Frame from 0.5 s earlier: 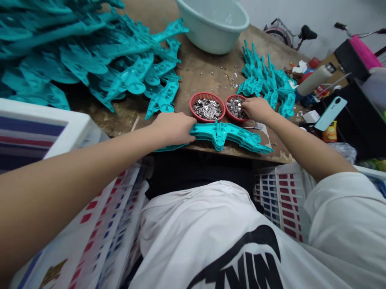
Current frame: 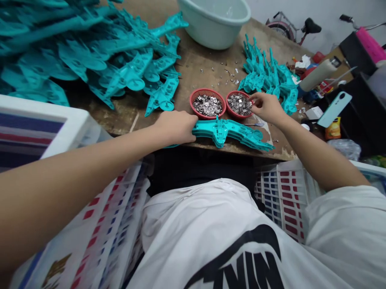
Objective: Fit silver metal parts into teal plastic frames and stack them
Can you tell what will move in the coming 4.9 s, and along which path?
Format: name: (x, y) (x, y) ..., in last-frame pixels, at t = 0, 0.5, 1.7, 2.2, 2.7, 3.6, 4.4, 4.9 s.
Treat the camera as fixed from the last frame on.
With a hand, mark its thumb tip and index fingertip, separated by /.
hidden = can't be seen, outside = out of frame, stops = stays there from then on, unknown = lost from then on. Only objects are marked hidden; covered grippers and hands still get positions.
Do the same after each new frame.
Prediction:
left hand: (190, 138)/(191, 127) (190, 136)/(188, 127) (224, 138)/(229, 140) (225, 130)/(222, 129) (204, 129)/(204, 133) (201, 134)/(200, 137) (205, 133)/(206, 136) (222, 136)/(219, 137)
right hand: (251, 108)/(246, 103) (243, 110)/(242, 110) (229, 139)/(231, 135) (237, 126)/(229, 127) (241, 136)/(240, 131) (240, 133)/(242, 133) (228, 127)/(227, 126) (218, 138)/(219, 139)

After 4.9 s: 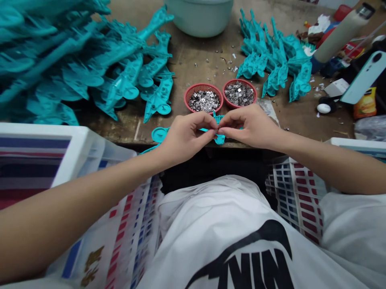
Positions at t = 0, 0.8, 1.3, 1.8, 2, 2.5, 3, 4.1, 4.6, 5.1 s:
left hand: (217, 132)/(216, 134) (196, 114)/(198, 113) (198, 109)/(199, 111) (199, 104)/(201, 105) (199, 104)/(201, 107) (203, 105)/(204, 108) (227, 93)/(222, 92) (235, 90)/(229, 83) (241, 94)/(229, 86) (209, 96)/(213, 97)
right hand: (214, 136)/(216, 136) (229, 110)/(229, 102) (232, 136)/(222, 112) (228, 130)/(226, 119) (223, 133)/(225, 119) (223, 131)/(225, 118) (225, 98)/(218, 91) (223, 81)/(231, 88) (230, 88)/(233, 91) (227, 91)/(237, 86)

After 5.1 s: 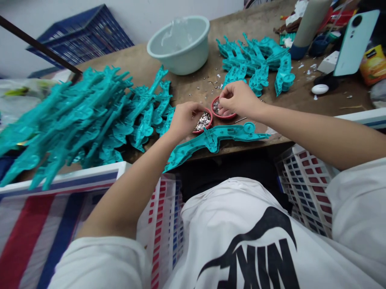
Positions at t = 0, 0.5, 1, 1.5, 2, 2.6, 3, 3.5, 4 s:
left hand: (201, 115)/(205, 115) (218, 106)/(215, 111) (209, 120)/(211, 122) (198, 153)/(204, 137) (195, 150)/(202, 136) (194, 150)/(201, 135) (194, 150)/(202, 135) (189, 152)/(196, 137) (187, 152)/(187, 139)
right hand: (211, 107)/(216, 101) (213, 108)/(209, 111) (211, 116)/(211, 120) (226, 128)/(227, 131) (225, 125)/(228, 127) (226, 123)/(228, 126) (226, 125)/(227, 127) (249, 117)/(252, 114) (246, 122)/(247, 120)

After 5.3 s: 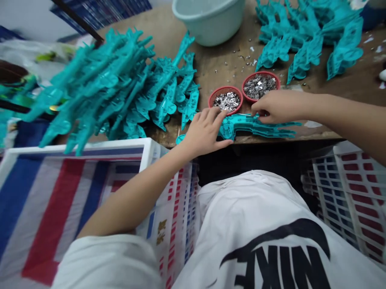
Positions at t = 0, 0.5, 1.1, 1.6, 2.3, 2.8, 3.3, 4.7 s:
thin metal rod tool: (250, 100) hidden hidden hidden (247, 87) (247, 88) hidden hidden
left hand: (230, 142)/(228, 111) (240, 132)/(240, 112) (236, 128)/(242, 111) (236, 131)/(239, 109) (234, 130)/(241, 112) (233, 129)/(242, 112) (233, 129)/(240, 111) (230, 131)/(231, 104)
right hand: (258, 120)/(251, 118) (258, 119)/(252, 120) (256, 115)/(252, 117) (258, 114)/(251, 115) (242, 108)/(240, 103) (246, 106)/(241, 105) (246, 105)/(240, 103) (252, 124)/(246, 112)

